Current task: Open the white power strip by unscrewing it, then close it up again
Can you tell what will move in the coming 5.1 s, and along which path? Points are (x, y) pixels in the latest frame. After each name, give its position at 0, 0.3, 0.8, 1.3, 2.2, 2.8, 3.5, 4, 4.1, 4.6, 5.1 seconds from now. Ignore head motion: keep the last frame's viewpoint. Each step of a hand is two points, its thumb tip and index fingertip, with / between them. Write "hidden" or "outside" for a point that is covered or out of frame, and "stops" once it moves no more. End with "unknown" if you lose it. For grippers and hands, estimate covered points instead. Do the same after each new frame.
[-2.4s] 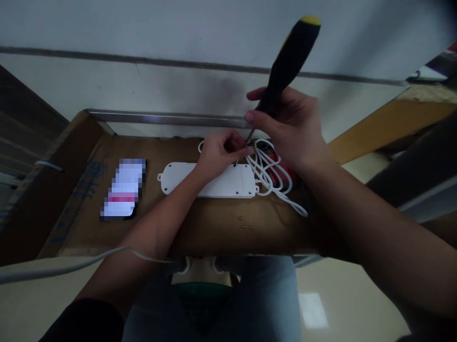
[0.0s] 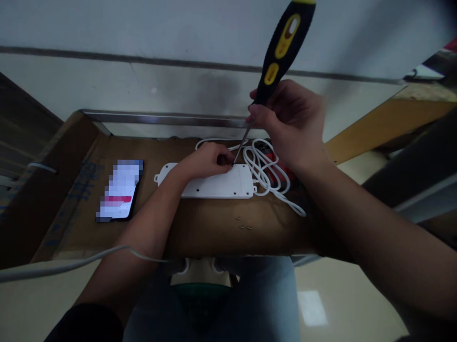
black and yellow screwdriver: (268, 82) (272, 81) (278, 76) (313, 65) (244, 115) (244, 117) (236, 123) (205, 107) (208, 105) (205, 106) (205, 110)
left hand: (228, 168)/(233, 166) (230, 168)/(233, 166) (230, 165)/(233, 166) (220, 165)/(224, 164) (220, 221)/(231, 219) (222, 223)/(226, 221) (225, 226)/(227, 224) (212, 208)/(216, 202) (192, 182)/(194, 174) (208, 140)/(210, 149) (211, 145)/(206, 153)
right hand: (248, 111)/(251, 104) (251, 105)/(256, 101) (254, 98)/(261, 98) (295, 68)/(288, 86) (231, 126)/(234, 119) (236, 130)/(233, 120) (227, 140)/(224, 127) (188, 118)/(209, 112) (188, 112)/(216, 116) (203, 123)/(199, 126) (188, 126)/(205, 129)

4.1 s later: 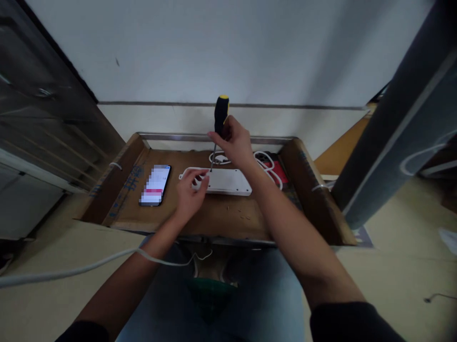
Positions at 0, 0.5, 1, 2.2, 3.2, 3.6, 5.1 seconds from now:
left hand: (206, 176)/(208, 172) (218, 148)/(220, 155) (220, 152)/(217, 158) (219, 152)/(205, 154) (218, 153)/(210, 155) (214, 156)/(212, 156) (223, 160)/(211, 158)
right hand: (206, 132)/(223, 134) (215, 138)/(212, 140) (206, 140)/(216, 142) (204, 140)/(213, 139) (202, 140)/(213, 132) (211, 138)/(205, 132) (207, 141)/(217, 140)

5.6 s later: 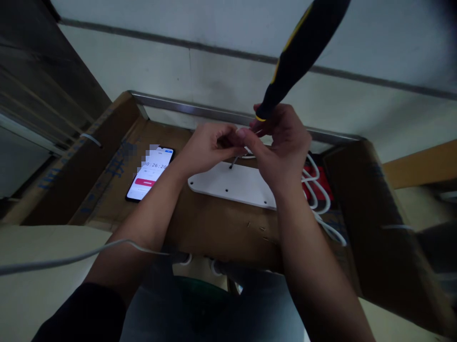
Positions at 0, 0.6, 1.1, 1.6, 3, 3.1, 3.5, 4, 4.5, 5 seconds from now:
black and yellow screwdriver: (277, 88) (262, 96) (267, 95) (269, 92) (271, 92) (270, 92) (271, 95) (270, 95) (263, 91) (269, 94)
left hand: (249, 150)/(241, 149) (244, 155)/(243, 156) (248, 153)/(234, 150) (230, 183)/(233, 166) (233, 162)/(237, 164) (235, 162)/(235, 163) (241, 163)/(236, 161) (246, 159)/(234, 157) (244, 155)/(228, 156) (248, 153)/(233, 158)
right hand: (239, 132)/(254, 113) (239, 137)/(242, 137) (240, 137)/(245, 133) (247, 136)/(242, 122) (246, 140)/(240, 123) (243, 141)/(241, 129) (244, 137)/(247, 135) (237, 139)/(246, 132) (234, 141)/(243, 126) (233, 142)/(242, 128)

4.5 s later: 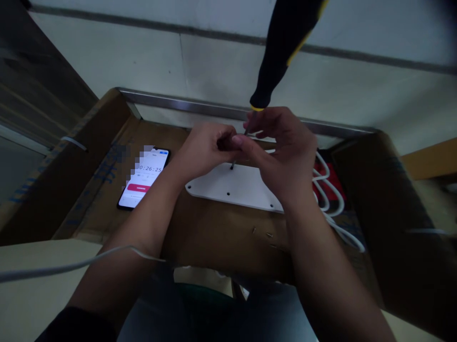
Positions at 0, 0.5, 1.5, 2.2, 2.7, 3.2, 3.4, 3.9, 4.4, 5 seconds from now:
black and yellow screwdriver: (268, 78) (276, 81) (251, 79) (270, 89) (264, 83) (274, 94) (272, 96) (274, 96) (275, 96) (280, 96)
left hand: (247, 154)/(229, 155) (251, 152)/(235, 158) (249, 149)/(226, 150) (251, 150)/(248, 154) unknown
right hand: (235, 139)/(246, 121) (235, 140)/(245, 123) (232, 139)/(240, 113) (239, 136)/(249, 138) (234, 136)/(252, 124) (248, 131)/(249, 128) (249, 133)/(246, 129) (253, 132)/(247, 136) (253, 132)/(248, 136) (255, 127)/(253, 138)

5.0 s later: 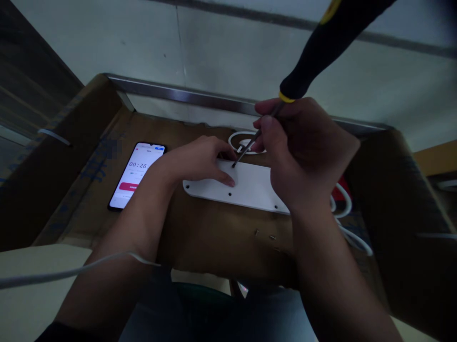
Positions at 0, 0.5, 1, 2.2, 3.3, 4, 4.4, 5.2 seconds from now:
black and yellow screwdriver: (299, 80) (329, 66) (421, 44) (264, 120) hidden hidden (325, 104) (313, 85)
small metal screw: hidden (237, 165) (235, 183) hidden hidden hidden hidden (246, 236)
left hand: (233, 185)/(234, 165) (235, 171)/(235, 167) (230, 187)/(230, 187) (232, 234)/(249, 229) (228, 194)/(239, 185) (236, 189)/(240, 185) (241, 185)/(238, 187) (260, 188)/(261, 184)
right hand: (265, 120)/(262, 133) (283, 112)/(277, 125) (334, 102)/(324, 127) (248, 178)/(243, 176) unknown

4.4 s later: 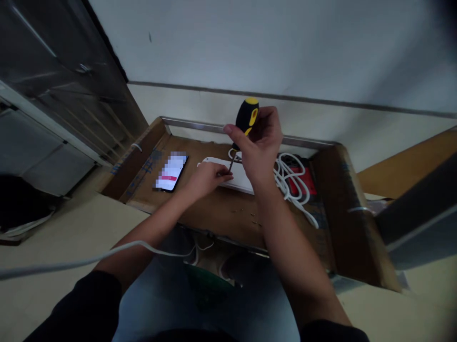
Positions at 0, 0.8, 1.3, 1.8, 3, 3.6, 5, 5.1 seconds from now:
left hand: (232, 177)/(231, 179) (236, 172)/(236, 170) (234, 165)/(229, 166) (233, 171)/(229, 167) (230, 174)/(230, 174) (231, 173)/(227, 174) unknown
right hand: (227, 125)/(246, 120) (218, 147)/(243, 141) (215, 155)/(234, 145) (221, 160)/(229, 145) (223, 162)/(228, 159) (224, 157)/(226, 159) (226, 161)/(230, 155) (227, 161)/(229, 154)

